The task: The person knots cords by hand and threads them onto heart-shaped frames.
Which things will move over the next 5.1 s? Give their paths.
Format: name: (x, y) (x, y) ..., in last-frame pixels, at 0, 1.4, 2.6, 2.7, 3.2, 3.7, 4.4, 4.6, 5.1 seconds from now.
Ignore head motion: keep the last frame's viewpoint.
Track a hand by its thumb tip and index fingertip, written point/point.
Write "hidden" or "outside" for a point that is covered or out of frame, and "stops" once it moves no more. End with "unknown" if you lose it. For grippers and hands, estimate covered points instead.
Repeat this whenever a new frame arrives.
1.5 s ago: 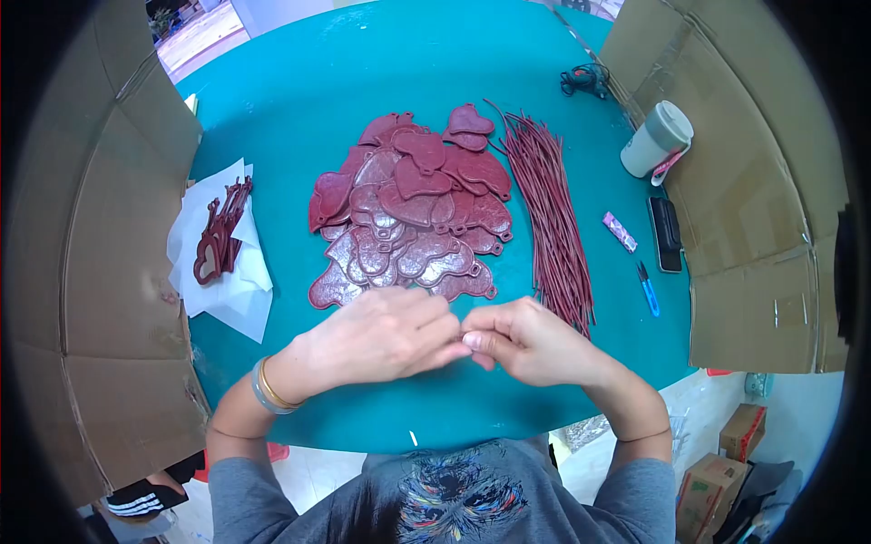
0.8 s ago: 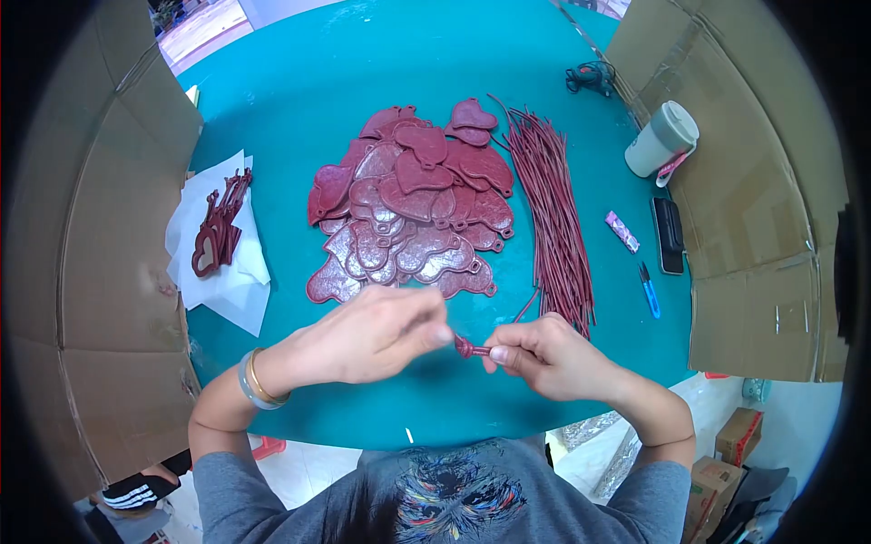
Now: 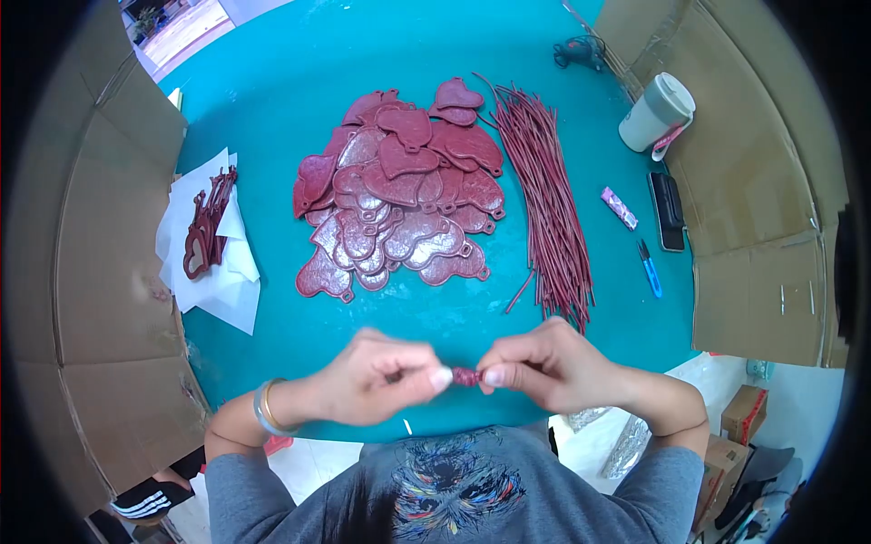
dark red cord: (467, 377) (446, 312) (434, 317) (433, 314) (445, 297) (446, 304) (438, 335) (458, 287) (442, 329)
left hand: (443, 380)/(424, 394) (436, 296)/(412, 318) (421, 277)/(402, 328) (422, 275)/(404, 325) (425, 290)/(412, 283) (462, 333)/(430, 303) (419, 296)/(395, 347) (407, 264)/(416, 275) (421, 338)/(410, 333)
right hand: (485, 382)/(483, 384) (465, 322)/(467, 305) (440, 329)/(436, 317) (442, 325)/(437, 313) (462, 309)/(455, 289) (487, 311)/(481, 282) (454, 339)/(441, 338) (458, 301)/(453, 291) (466, 324)/(460, 326)

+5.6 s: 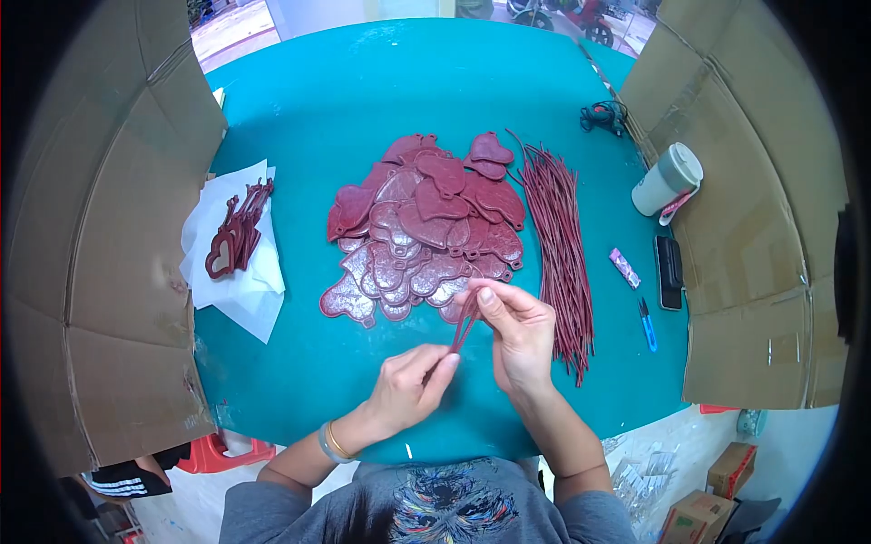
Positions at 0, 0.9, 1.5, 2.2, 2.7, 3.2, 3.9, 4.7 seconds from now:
dark red cord: (463, 326) (468, 325) (465, 331) (467, 333) (461, 343) (491, 328) (503, 291) (504, 298)
dark red heart-shaped frame: (438, 273) (438, 273) (438, 273) (438, 273) (438, 273) (451, 268) (481, 274) (482, 288)
left hand: (454, 362)/(450, 349) (437, 313)/(442, 292) (448, 330)/(444, 291) (450, 331)/(441, 317) (456, 351)/(451, 340) (455, 280)/(455, 265) (466, 268)/(462, 257) (470, 286)/(468, 274)
right hand: (480, 296)/(472, 279) (455, 339)/(460, 299) (460, 346)/(463, 317) (475, 349)/(479, 327) (471, 352)/(465, 338) (497, 336)/(497, 324) (511, 305)/(511, 292) (492, 298)/(503, 288)

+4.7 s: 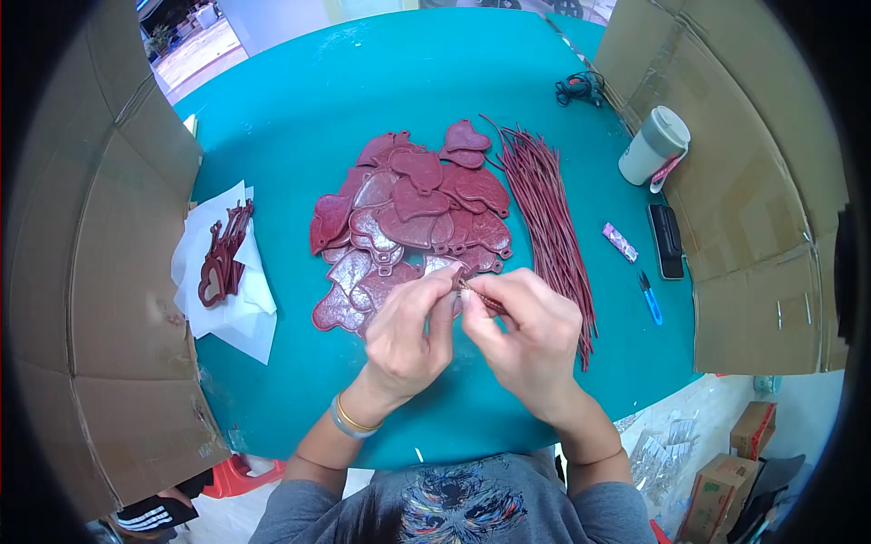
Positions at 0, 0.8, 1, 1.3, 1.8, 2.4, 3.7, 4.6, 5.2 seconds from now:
dark red cord: (483, 299) (478, 312) (479, 317) (468, 315) (463, 306) (463, 314) (461, 298) (471, 315) (477, 315)
dark red heart-shaped frame: (449, 296) (451, 334) (450, 328) (451, 299) (464, 325) (468, 324) (465, 343) (478, 295) (488, 298)
left hand: (448, 289)/(442, 278) (448, 306)/(447, 288) (443, 303)/(440, 291) (443, 296)/(438, 281) (437, 316)/(441, 294) (453, 330)/(456, 309) (447, 305)/(445, 294) (457, 323)/(457, 295) (444, 309)/(439, 296)
right hand: (470, 301)/(480, 288) (466, 324)/(477, 306) (462, 320)/(472, 303) (453, 304)/(465, 294) (467, 320)/(475, 297) (468, 324)/(468, 310) (478, 311)/(476, 291) (483, 320)/(485, 281) (474, 308)/(483, 301)

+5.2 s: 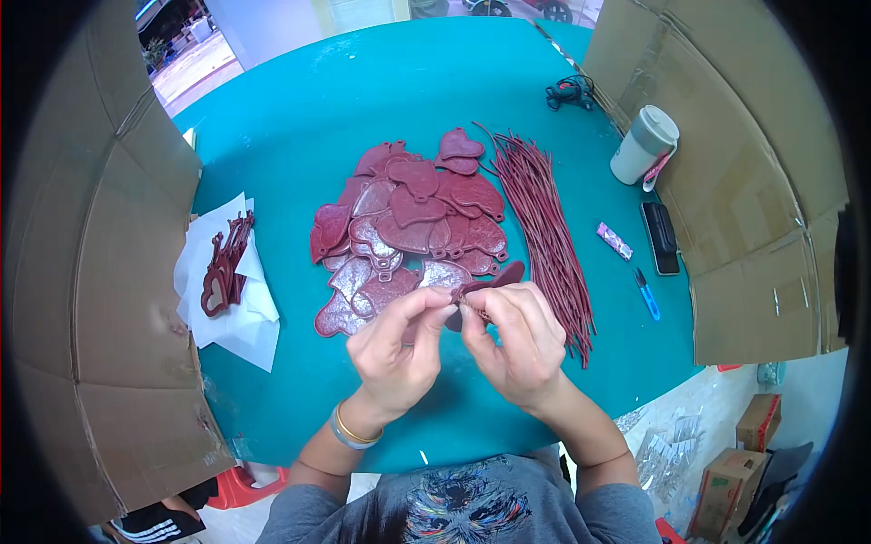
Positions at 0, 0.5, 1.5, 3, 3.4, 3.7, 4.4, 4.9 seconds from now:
dark red cord: (475, 310) (462, 299) (458, 292) (472, 342) (465, 307) (467, 302) (471, 290) (474, 288)
dark red heart-shaped frame: (483, 290) (478, 289) (463, 281) (450, 327) (450, 318) (455, 314) (459, 306) (472, 308)
left hand: (443, 306)/(438, 294) (443, 302)/(447, 294) (437, 288)/(443, 275) (454, 298)/(451, 271) (439, 284)/(450, 278) (450, 296)/(452, 286) (460, 289)/(470, 285) (456, 297)/(472, 292)
right hand: (471, 304)/(480, 296) (468, 312)/(475, 289) (476, 301)/(469, 296) (464, 349)/(468, 332) (466, 326)/(478, 313) (469, 314)/(483, 307) (461, 310)/(464, 269) (484, 270)/(479, 258)

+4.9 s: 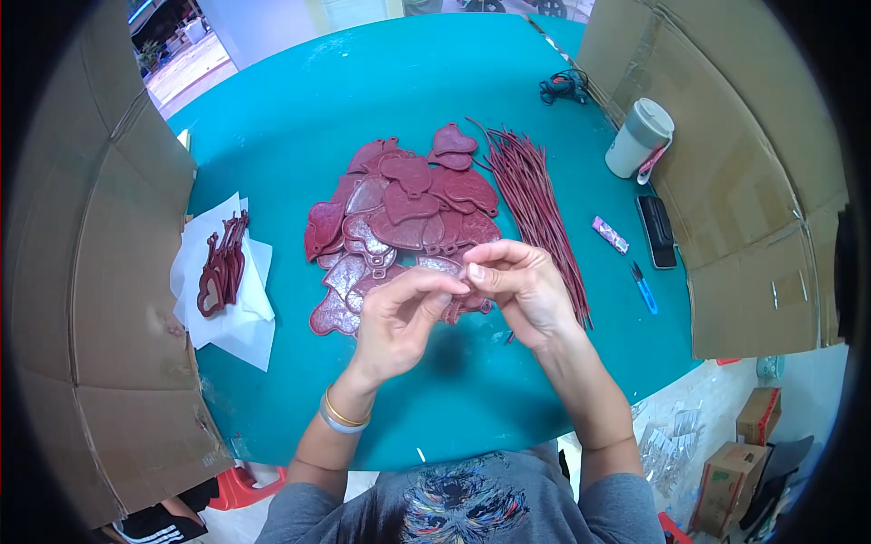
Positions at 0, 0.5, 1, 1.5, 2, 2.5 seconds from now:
dark red cord: (465, 283) (467, 282) (475, 265) (484, 266) (492, 254) (490, 244)
dark red heart-shaped frame: (464, 303) (456, 348) (453, 334) (460, 341) (468, 344) (468, 336)
left hand: (447, 292)/(463, 287) (465, 318)/(465, 274) (468, 310)/(460, 295) (474, 321)/(460, 327) (480, 322)/(465, 329) (476, 316)/(476, 307)
right hand: (476, 265)/(471, 253) (479, 251)/(461, 261) (480, 248)/(472, 251) (491, 243)/(478, 256) (503, 222)/(485, 231) (518, 222)/(462, 219)

